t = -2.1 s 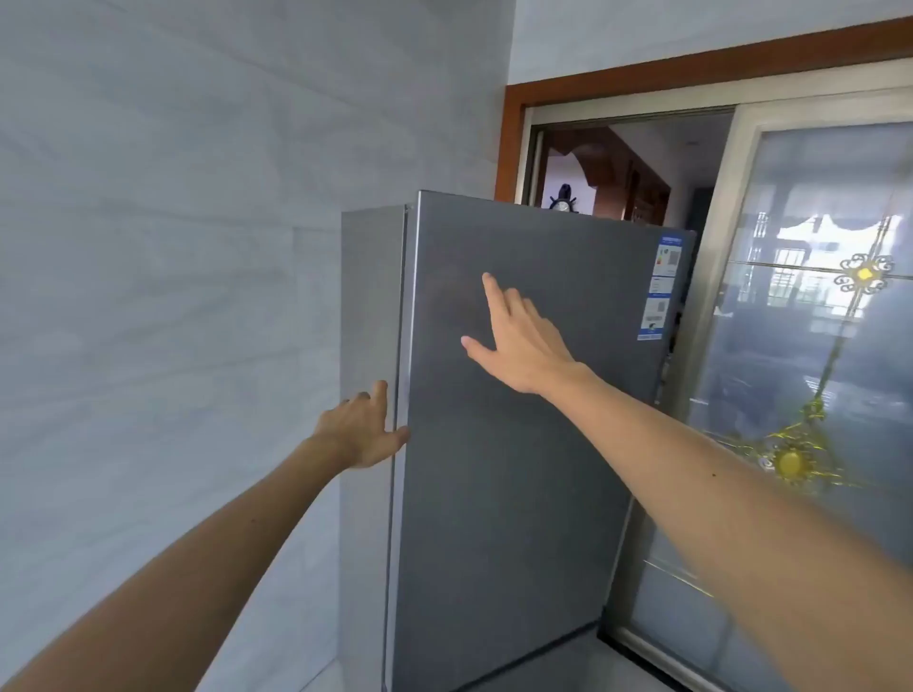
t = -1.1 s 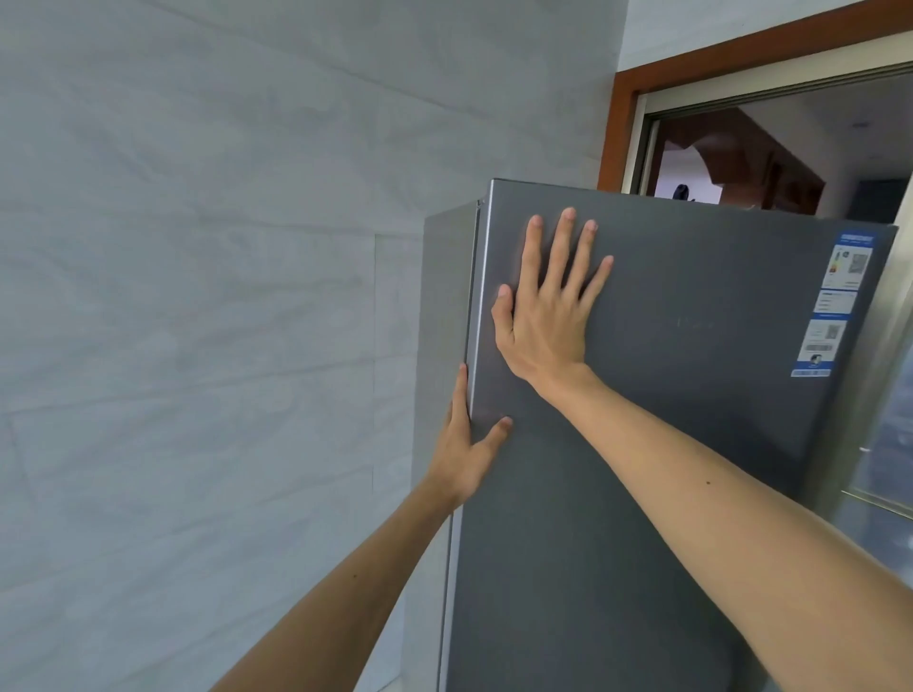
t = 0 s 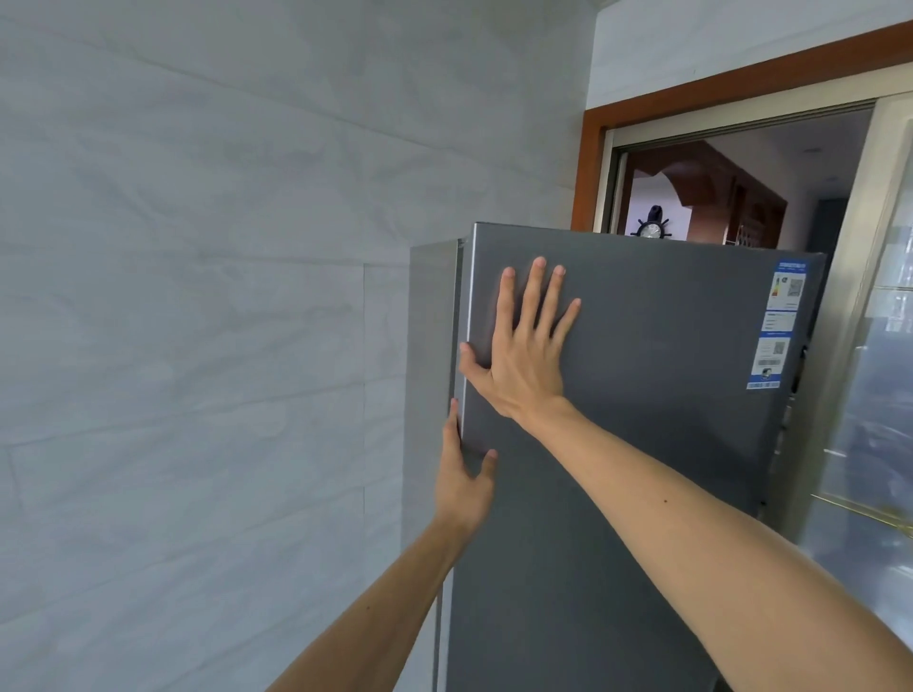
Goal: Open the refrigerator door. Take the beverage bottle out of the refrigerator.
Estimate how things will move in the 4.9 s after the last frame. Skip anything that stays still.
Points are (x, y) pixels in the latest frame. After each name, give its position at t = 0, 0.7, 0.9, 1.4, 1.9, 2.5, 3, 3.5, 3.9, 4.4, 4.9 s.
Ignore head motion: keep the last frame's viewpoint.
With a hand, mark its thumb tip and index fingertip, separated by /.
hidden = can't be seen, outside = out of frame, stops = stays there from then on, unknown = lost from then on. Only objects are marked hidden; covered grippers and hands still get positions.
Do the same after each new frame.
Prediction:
gray upper refrigerator door: (613, 478) (649, 528) (674, 552) outside outside outside outside outside stops
left hand: (493, 453)/(459, 402) (606, 553)/(527, 451) (708, 632)/(596, 483) outside outside outside outside outside outside (672, 599)/(615, 493) (517, 547)/(501, 478)
right hand: (465, 341)/(515, 273) (584, 377)/(657, 285) (703, 405)/(778, 295) outside outside outside outside outside outside (838, 654)/(843, 565) (623, 552)/(642, 491)

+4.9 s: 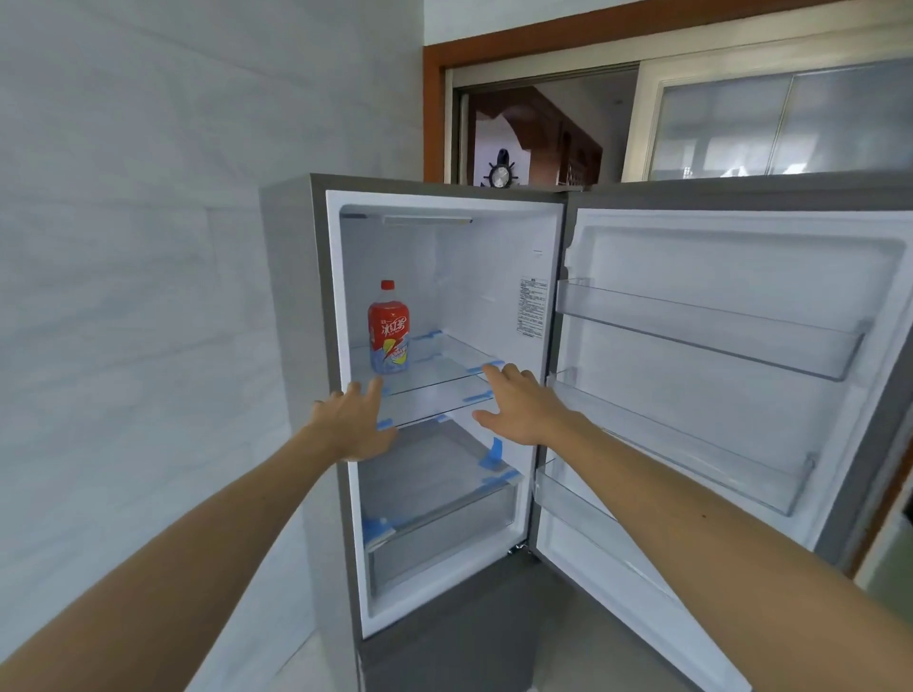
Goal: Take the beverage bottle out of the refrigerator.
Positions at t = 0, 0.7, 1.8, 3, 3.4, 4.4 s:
iced tea bottle with red and blue label: (388, 331) (388, 331) (388, 331) (397, 323) (417, 322) (455, 319)
red bottle cap: (387, 284) (387, 284) (387, 284) (395, 277) (415, 271) (454, 260)
left hand: (399, 429)/(380, 383) (418, 390)/(401, 351) (404, 361)/(381, 330) (411, 330)/(371, 332) (423, 340)/(399, 329) (460, 346)/(439, 330)
right hand: (475, 411)/(486, 370) (459, 366)/(467, 328) (441, 340)/(441, 306) (393, 309)/(394, 290) (416, 303)/(414, 282) (453, 298)/(455, 272)

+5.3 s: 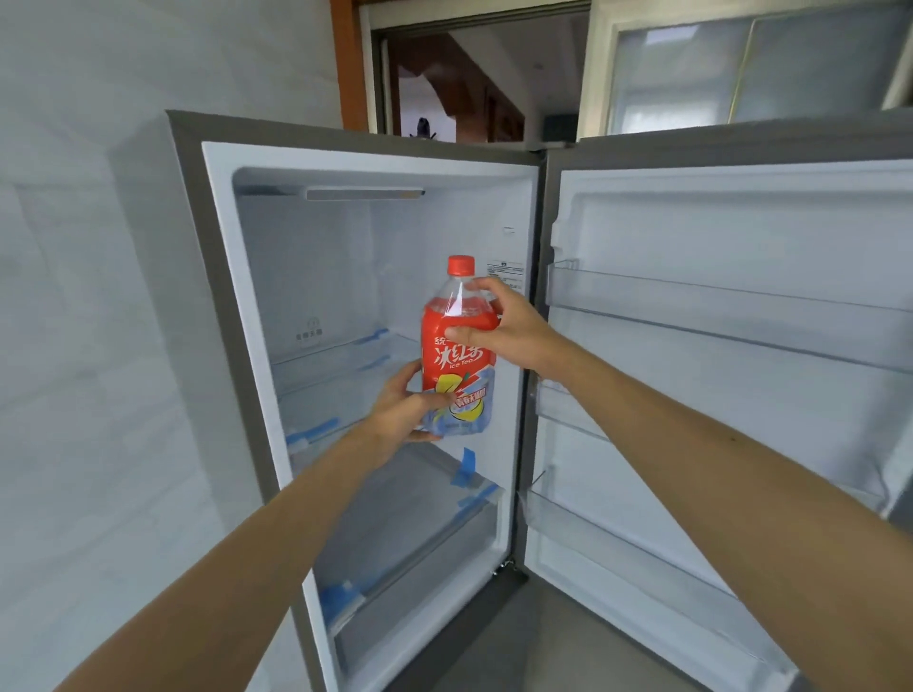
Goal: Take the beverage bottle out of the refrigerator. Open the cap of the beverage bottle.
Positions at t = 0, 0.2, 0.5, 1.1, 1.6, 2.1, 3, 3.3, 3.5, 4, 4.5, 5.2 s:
iced tea bottle with red and blue label: (459, 355) (519, 362) (679, 389) outside hidden hidden hidden hidden hidden hidden hidden hidden
red bottle cap: (461, 265) (524, 265) (706, 274) outside hidden hidden hidden hidden hidden hidden hidden hidden
left hand: (462, 394)/(439, 363) (521, 405)/(497, 370) (668, 439)/(640, 392) outside unknown
right hand: (445, 329)/(461, 286) (505, 337)/(523, 290) (670, 357)/(693, 302) outside unknown

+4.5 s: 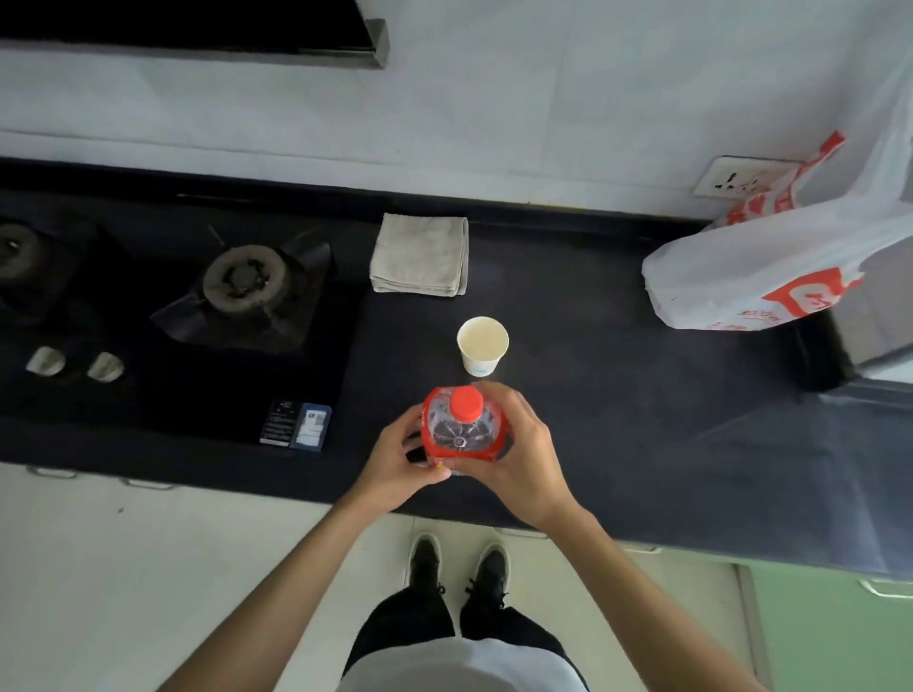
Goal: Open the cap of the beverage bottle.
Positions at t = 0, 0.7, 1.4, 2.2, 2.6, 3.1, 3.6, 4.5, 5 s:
iced tea bottle with red and blue label: (464, 427) (461, 425) (436, 423) (442, 422) (450, 424) (447, 425) (449, 434) (464, 425) (472, 418)
red bottle cap: (466, 404) (472, 405) (456, 397) (459, 401) (468, 396) (459, 408) (504, 413) (573, 420) (583, 453)
left hand: (449, 474)/(446, 417) (450, 467)/(445, 407) (470, 458)/(467, 376) (471, 455)/(470, 379) (471, 455)/(466, 380) (472, 455)/(467, 378) (472, 457)/(466, 389) (473, 458)/(471, 382) (476, 451)/(473, 377)
right hand: (439, 458)/(470, 386) (435, 453)/(465, 385) (423, 394)/(486, 415) (440, 409)/(474, 395) (486, 436)/(453, 396) (471, 429)/(436, 388) (425, 384)/(441, 379) (563, 437)/(577, 432) (582, 466)/(579, 441)

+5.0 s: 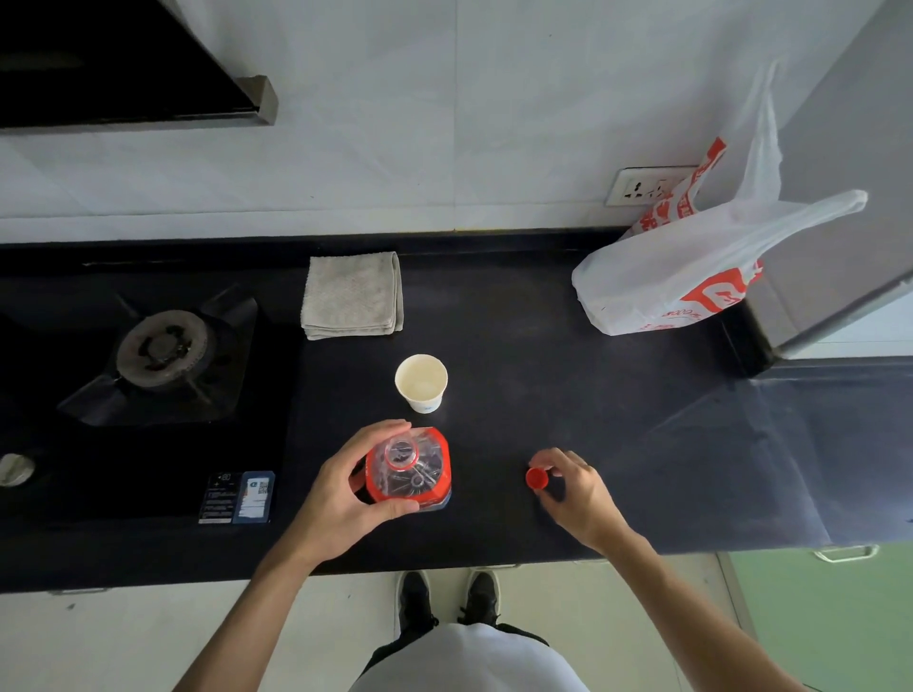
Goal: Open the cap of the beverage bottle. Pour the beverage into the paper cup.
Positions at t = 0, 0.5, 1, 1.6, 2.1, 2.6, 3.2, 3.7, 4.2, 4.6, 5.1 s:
iced tea bottle with red and blue label: (411, 471) (411, 465) (409, 464) (410, 463) (439, 403) (455, 214) (397, 45) outside outside outside outside
white paper cup: (421, 382) (421, 382) (418, 381) (464, 373) (534, 360) (608, 200) (652, 81) (619, 57) (595, 64) (579, 70) (565, 86)
left hand: (420, 505)/(408, 427) (422, 497)/(408, 419) (424, 492)/(407, 418) (422, 501)/(401, 415) (453, 432)/(427, 347) (477, 231)/(457, 85) (469, 59)/outside (417, 3)/outside outside outside outside
right hand: (538, 491)/(531, 465) (492, 433)/(501, 380) (411, 409)/(418, 349) (452, 397)/(471, 339) (515, 383)/(546, 322) (584, 214)/(630, 115) (629, 111)/outside (599, 81)/outside (574, 87)/outside (564, 92)/outside (549, 105)/outside

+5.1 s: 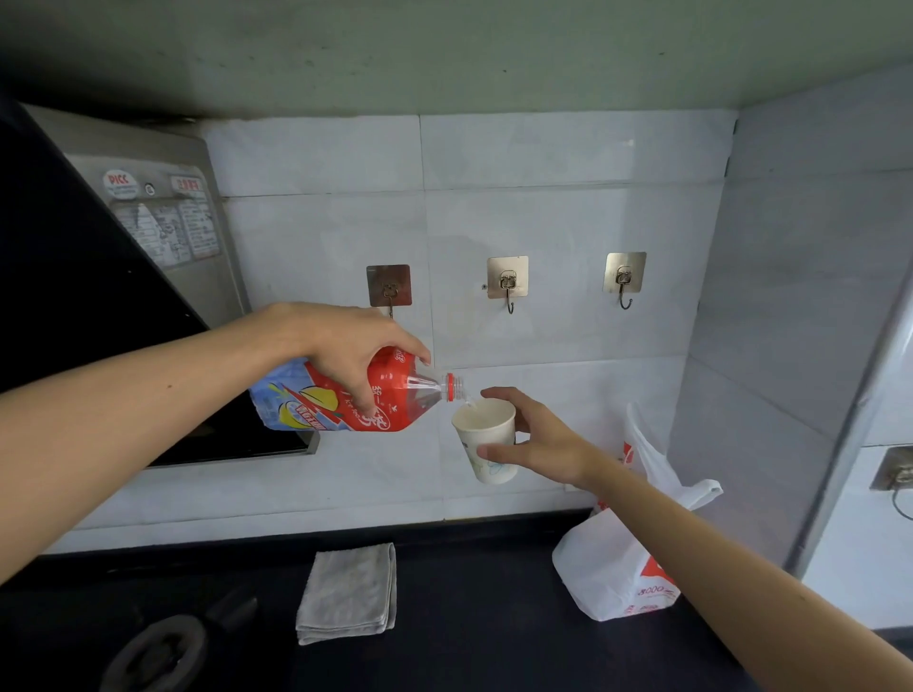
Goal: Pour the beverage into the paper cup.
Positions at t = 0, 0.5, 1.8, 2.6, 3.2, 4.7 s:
iced tea bottle with red and blue label: (349, 391) (348, 390) (383, 476) (356, 596) (360, 685) outside
white paper cup: (486, 439) (485, 448) (505, 399) (460, 521) (442, 656) outside
left hand: (379, 413)/(429, 357) (379, 413)/(429, 356) (400, 480)/(385, 411) (373, 610)/(361, 534) outside/(360, 620) outside/(351, 683)
right hand: (480, 449)/(481, 395) (478, 458)/(480, 403) (501, 404)/(512, 360) (465, 537)/(477, 484) outside/(462, 632) outside/(459, 666)

